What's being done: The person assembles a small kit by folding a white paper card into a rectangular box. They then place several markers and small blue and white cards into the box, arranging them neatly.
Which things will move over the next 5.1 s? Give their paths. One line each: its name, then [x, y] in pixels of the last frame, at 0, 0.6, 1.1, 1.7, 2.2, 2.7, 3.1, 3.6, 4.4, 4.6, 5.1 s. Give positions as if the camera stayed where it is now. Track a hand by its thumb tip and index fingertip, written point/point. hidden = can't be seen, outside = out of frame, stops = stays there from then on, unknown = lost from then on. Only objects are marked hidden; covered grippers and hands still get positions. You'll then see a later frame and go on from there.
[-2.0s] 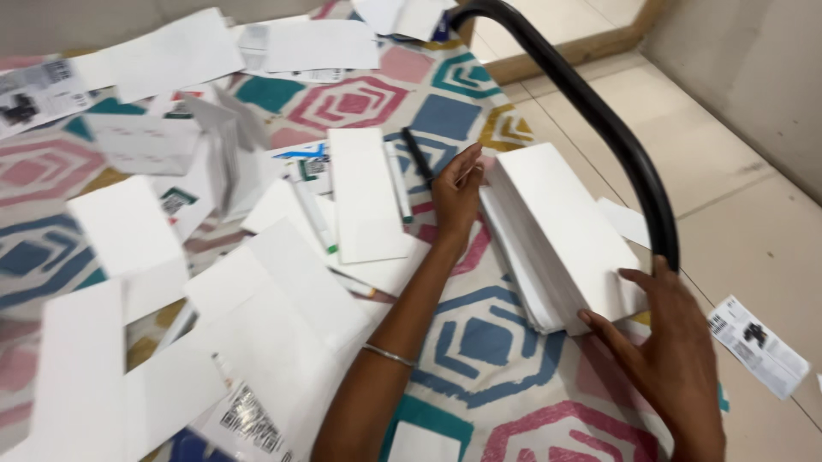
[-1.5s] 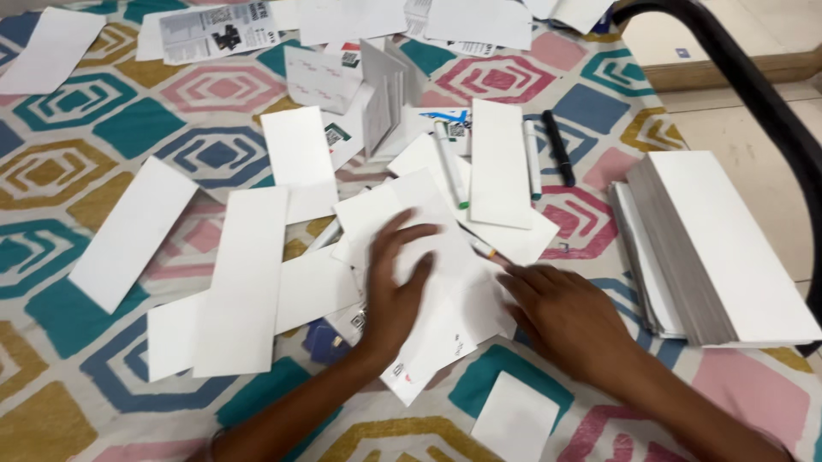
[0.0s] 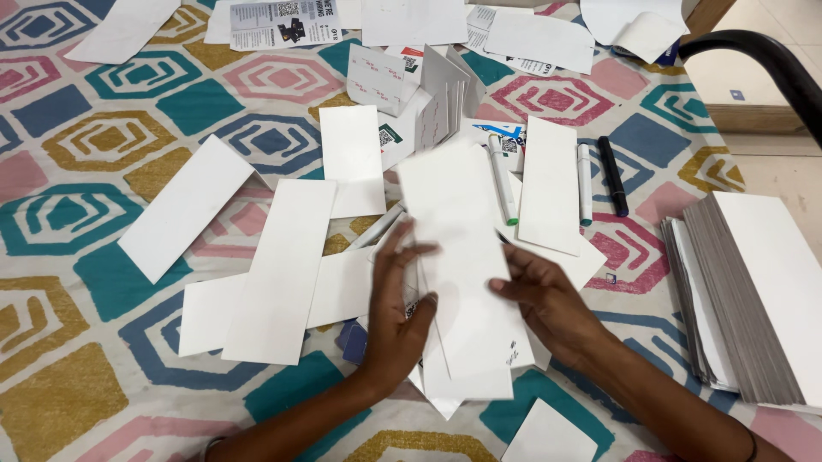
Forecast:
white cards with blue doodle: [460, 269] [507, 208] [527, 206] [501, 220] [501, 220] [521, 207] [472, 229] [412, 243] [436, 270] [443, 274] [369, 229]
long blank white card: hidden hidden [414, 207] [453, 216] stops
left hand: [432, 300]/[436, 253] [442, 280]/[436, 271] [401, 252]/[360, 195] [445, 294]/[450, 261] [439, 295]/[454, 269] [422, 288]/[429, 260] [477, 334]/[464, 271] [447, 340]/[431, 213] [443, 363]/[454, 267] [455, 362]/[455, 275] [318, 239]/[273, 127]
right hand: [491, 285]/[479, 257] [532, 267]/[525, 238] [536, 258]/[539, 228] [523, 274]/[518, 244] [521, 272]/[514, 246] [535, 272]/[533, 250] [472, 335]/[475, 275] [451, 360]/[469, 273] [439, 380]/[450, 272] [441, 379]/[449, 269] [460, 384]/[463, 284]

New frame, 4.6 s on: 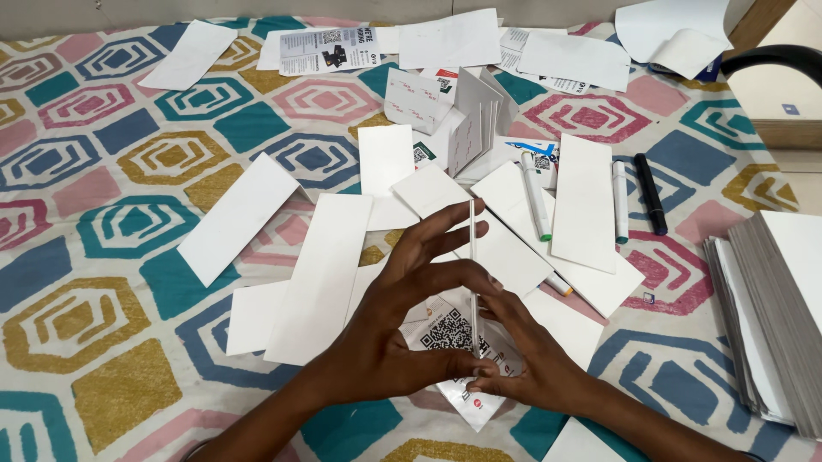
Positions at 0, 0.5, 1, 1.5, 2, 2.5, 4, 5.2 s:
white cards with blue doodle: [474, 285] [401, 239] [395, 244] [400, 253] [604, 307] outside outside outside
left hand: [486, 366]/[487, 283] [363, 245]/[325, 146] [288, 211]/[322, 169] [287, 237]/[314, 195] [466, 222]/[517, 173] [730, 178]/[723, 155] [735, 207]/[741, 184] [737, 208]/[744, 190]
right hand: [471, 390]/[480, 281] [490, 395]/[494, 295] [489, 380]/[496, 300] [498, 380]/[506, 300] outside/[721, 381] outside outside outside

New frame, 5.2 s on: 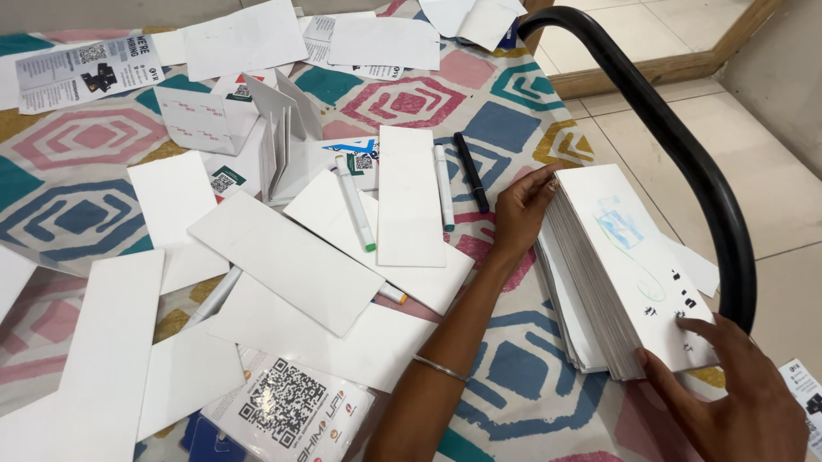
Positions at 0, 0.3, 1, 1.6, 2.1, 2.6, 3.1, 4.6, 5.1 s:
white cards with blue doodle: [633, 261] [636, 263] [612, 259] stops
long blank white card: [285, 261] [285, 261] [285, 261] [270, 296] [303, 328] [307, 338] [280, 389] [266, 398] [226, 454]
long blank white card: [321, 340] [321, 340] [321, 340] [274, 344] [256, 342] [338, 345] [280, 384] [293, 384] [258, 429]
left hand: [555, 183]/[559, 165] [557, 184]/[560, 166] [478, 279]/[490, 266] [306, 411]/[299, 381] [281, 420]/[300, 389] [230, 415]/[159, 323] [250, 431]/[273, 336] outside/[208, 356] outside
right hand: [646, 362]/[691, 330] [648, 370]/[691, 341] [499, 399]/[505, 340] [342, 399]/[346, 350] [351, 413]/[338, 313] [346, 389]/[334, 319] [339, 390]/[331, 322] outside/[317, 343] outside/[305, 359]

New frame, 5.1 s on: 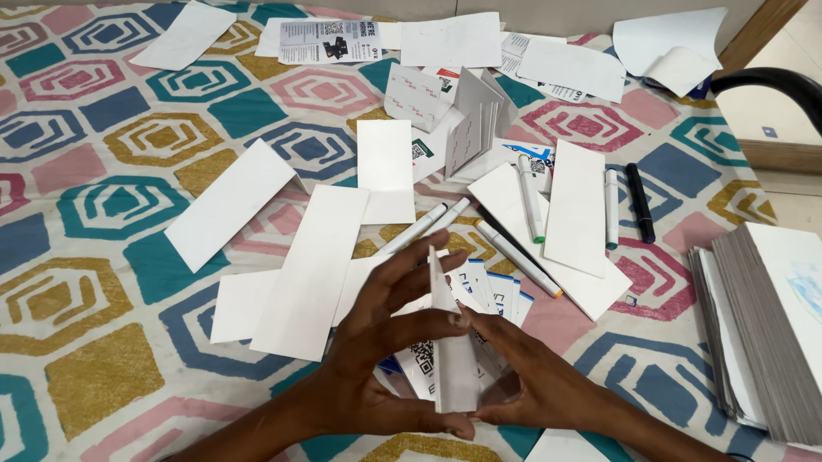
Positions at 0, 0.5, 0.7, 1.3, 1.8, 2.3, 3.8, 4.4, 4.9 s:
long blank white card: [452, 340] [450, 343] [468, 359] [779, 362] outside [821, 297] [821, 323] stops
long blank white card: [448, 340] [445, 345] [461, 361] [760, 365] outside [805, 304] hidden hidden hidden
pair of blank white cards: [545, 254] [545, 254] [545, 254] [545, 254] [545, 254] [545, 254] [545, 254] [518, 241] [493, 273]
white rectangular card: [577, 208] [577, 208] [577, 208] [577, 208] [577, 208] [577, 208] [577, 208] [573, 202] [559, 225]
white marker with green end: [530, 200] [530, 200] [530, 200] [530, 200] [530, 200] [530, 200] [530, 200] [530, 200] [484, 266]
left hand: [466, 439]/[459, 327] [464, 440]/[439, 333] [460, 453]/[437, 302] [719, 277]/[710, 221] [722, 217]/[716, 190] [742, 231]/[730, 200] [726, 227]/[719, 191] [547, 349]/[565, 302] [539, 421]/[547, 369]
right hand: [482, 420]/[466, 307] [493, 421]/[484, 306] outside/[524, 340] outside [818, 380]/outside [798, 375]/outside [791, 373]/outside [541, 264]/[554, 220] [516, 313]/[535, 247]

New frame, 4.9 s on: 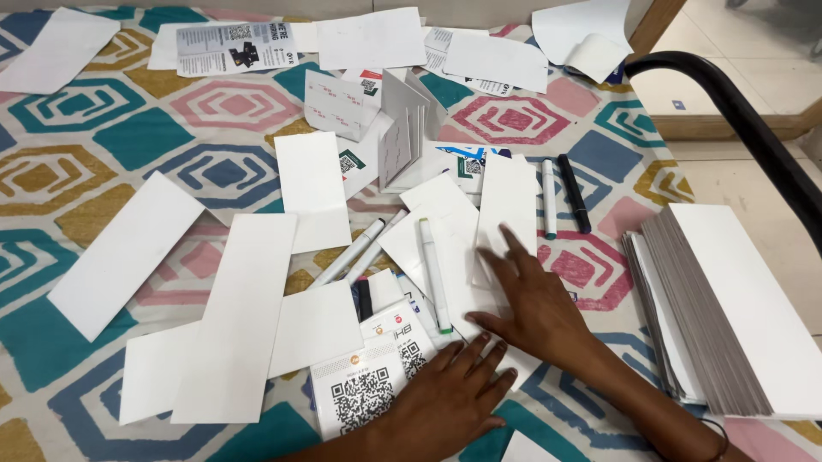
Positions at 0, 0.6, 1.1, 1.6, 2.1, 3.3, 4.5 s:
pair of blank white cards: [443, 282] [429, 317] [419, 285] [420, 292] [413, 275] [463, 267] [456, 301]
white rectangular card: [505, 225] [467, 245] [499, 254] stops
white marker with green end: [434, 276] [412, 312] [439, 346] stops
left hand: [504, 429]/[507, 373] [497, 438]/[504, 404] [493, 434]/[499, 402] [498, 426]/[500, 411] [459, 320]/[464, 300] [412, 303]/[435, 277] [452, 399]/[447, 232]
right hand: [471, 320]/[483, 249] [459, 328]/[474, 279] [459, 371]/[454, 286] [484, 364]/[466, 270] [473, 368]/[468, 264] [507, 303]/[530, 225] [450, 408]/[472, 286]

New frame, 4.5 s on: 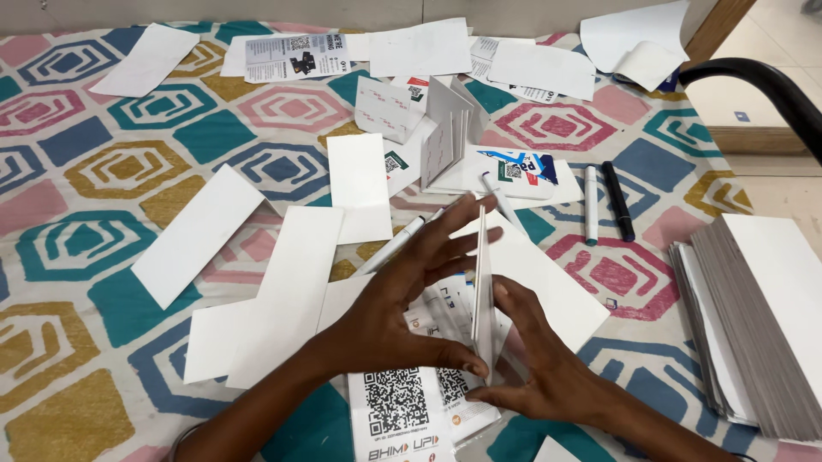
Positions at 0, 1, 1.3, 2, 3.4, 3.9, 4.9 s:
pair of blank white cards: [483, 295] [480, 321] [445, 279] [721, 287] [798, 295] [796, 291] [793, 311]
white rectangular card: [533, 276] [533, 276] [533, 276] [533, 276] [533, 276] [533, 276] [487, 270]
left hand: [473, 379]/[475, 224] [465, 406]/[502, 318] [376, 265]/[392, 230] [570, 165]/[584, 142] [713, 221]/[715, 197] [718, 216]/[708, 195] [472, 256]/[477, 238]
right hand: [475, 402]/[500, 283] [478, 432]/[496, 311] [498, 422]/[519, 273] [747, 409]/outside [780, 387]/outside [787, 381]/outside [514, 310]/[524, 228]

